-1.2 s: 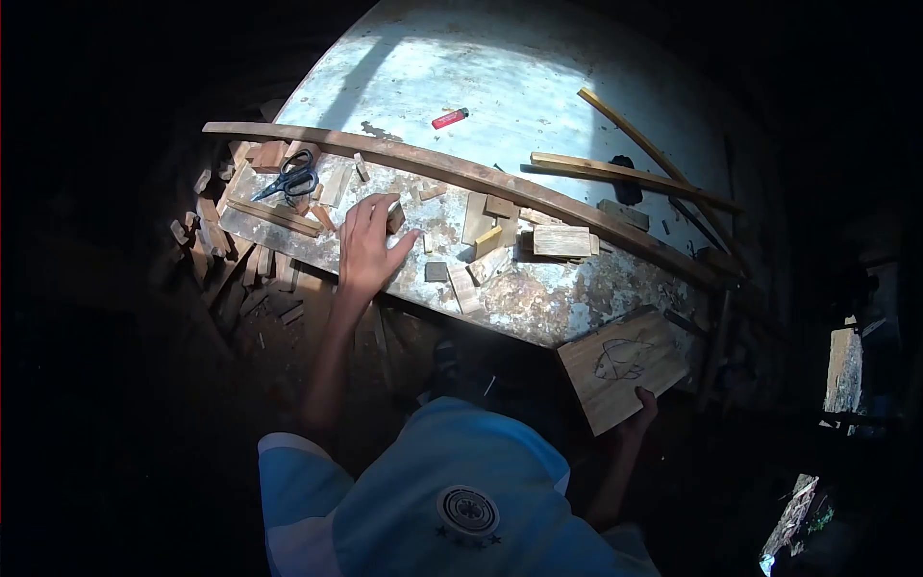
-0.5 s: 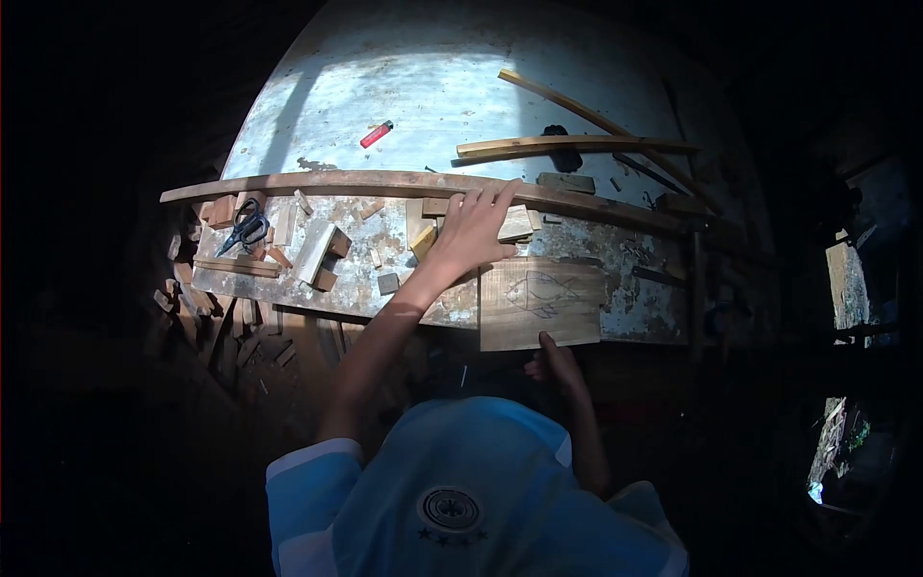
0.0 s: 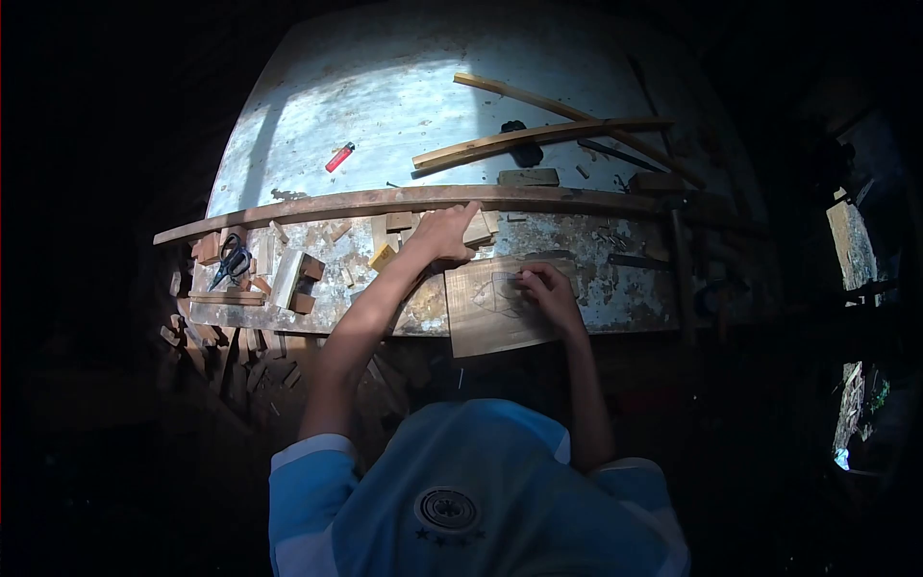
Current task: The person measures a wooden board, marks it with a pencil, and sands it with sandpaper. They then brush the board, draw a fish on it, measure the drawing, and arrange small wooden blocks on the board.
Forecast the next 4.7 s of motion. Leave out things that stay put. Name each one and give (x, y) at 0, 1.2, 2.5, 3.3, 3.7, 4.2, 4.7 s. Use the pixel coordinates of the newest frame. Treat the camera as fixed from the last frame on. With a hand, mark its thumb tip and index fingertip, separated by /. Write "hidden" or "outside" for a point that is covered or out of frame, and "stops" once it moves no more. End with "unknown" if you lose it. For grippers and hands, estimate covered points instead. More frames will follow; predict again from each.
stack of small wooden blocks: (475, 228) (470, 236) (495, 288) stops
flat wooden slat: (386, 307) (386, 307) (386, 307) (385, 307) (439, 296) (487, 268) hidden
left hand: (470, 255)/(476, 206) (460, 266)/(451, 225) (478, 285)/(466, 249) (406, 317)/(383, 315) (432, 318)/(428, 304) (474, 273)/(484, 264) (377, 257)/(370, 260)
right hand: (525, 275)/(521, 273) (478, 259)/(490, 213) (501, 317)/(506, 256) (512, 316)/(505, 262) (520, 317)/(508, 266) (519, 319)/(505, 258) (518, 316)/(502, 255)

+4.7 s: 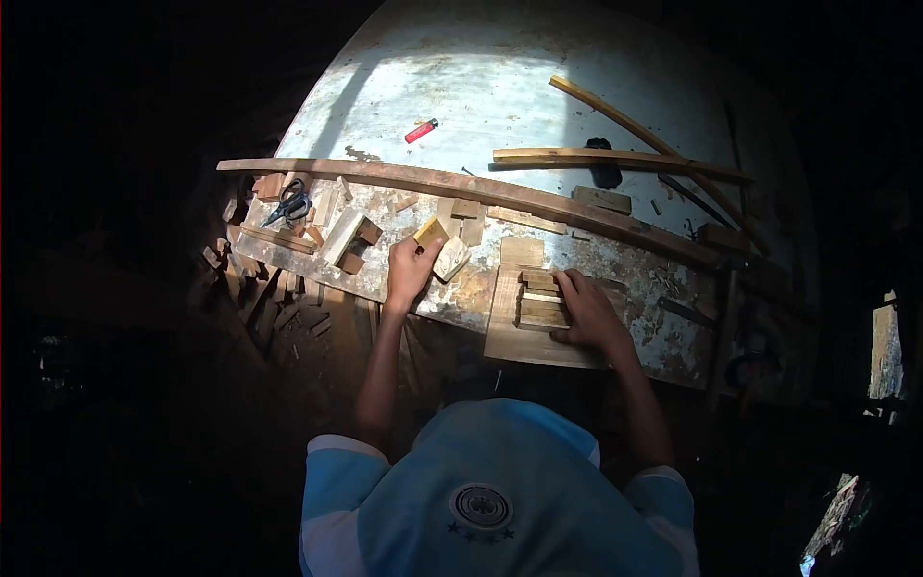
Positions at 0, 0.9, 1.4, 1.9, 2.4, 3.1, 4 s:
stack of small wooden blocks: (544, 303) (543, 306) (543, 307) (544, 308) (547, 308) (545, 305) (564, 312)
yellow wooden block: (430, 234) (319, 216) stops
flat tan wooden piece: (446, 213) (446, 213) (452, 219) (531, 254) (549, 276) hidden hidden
left hand: (435, 240)/(429, 240) (290, 203)/(280, 195) (464, 232)/(441, 221) (527, 256)/(531, 248) (555, 262)/(559, 270) (528, 242)/(525, 236) (549, 340)/(580, 266)
right hand: (557, 335)/(559, 271) (555, 338)/(559, 276) (553, 341)/(559, 279) (555, 338)/(562, 277) (555, 339)/(576, 266) (555, 337)/(571, 275) (547, 338)/(582, 278)

